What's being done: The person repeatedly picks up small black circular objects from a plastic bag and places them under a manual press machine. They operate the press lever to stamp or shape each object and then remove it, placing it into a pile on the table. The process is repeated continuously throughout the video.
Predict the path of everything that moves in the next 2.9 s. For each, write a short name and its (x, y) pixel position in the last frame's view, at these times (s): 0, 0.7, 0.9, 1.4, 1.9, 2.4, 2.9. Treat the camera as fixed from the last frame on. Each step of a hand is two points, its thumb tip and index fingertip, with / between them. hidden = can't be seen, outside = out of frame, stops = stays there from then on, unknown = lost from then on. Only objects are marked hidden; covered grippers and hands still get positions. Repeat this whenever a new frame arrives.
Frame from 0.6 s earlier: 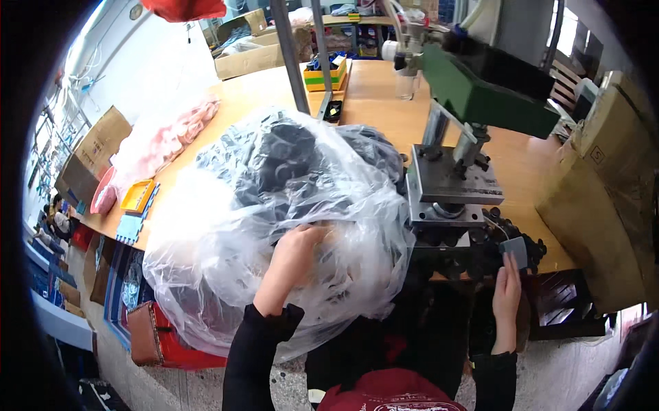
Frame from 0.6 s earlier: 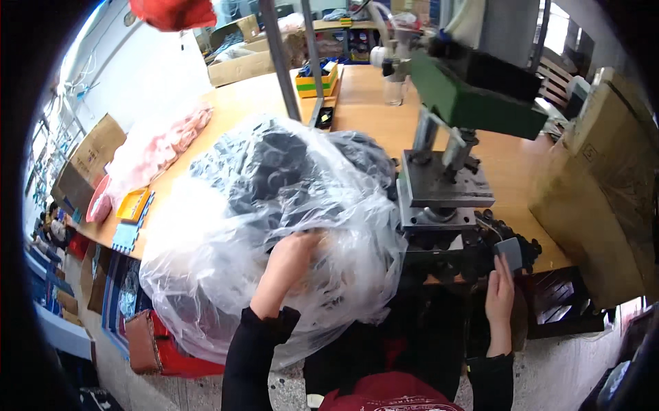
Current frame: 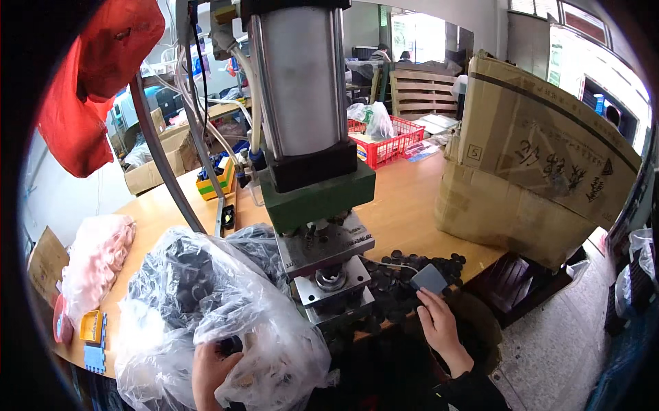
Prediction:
black round plastic cap: (230, 346) (295, 375) (307, 373) (308, 370) (318, 299) (331, 273) (334, 270)
black round plastic cap: (329, 273) (329, 273) (329, 273) (342, 270) hidden hidden hidden
left hand: (240, 361)/(230, 339) (304, 392)/(291, 359) (315, 388)/(304, 357) (312, 386)/(300, 352) (329, 314)/(305, 285) (341, 282)/(320, 265) (311, 346)/(305, 344)
right hand: (419, 310)/(420, 293) (371, 279)/(377, 260) (344, 282)/(359, 258) (333, 278)/(347, 253) (463, 338)/(479, 313) (451, 318)/(456, 303) (420, 283)/(429, 269)

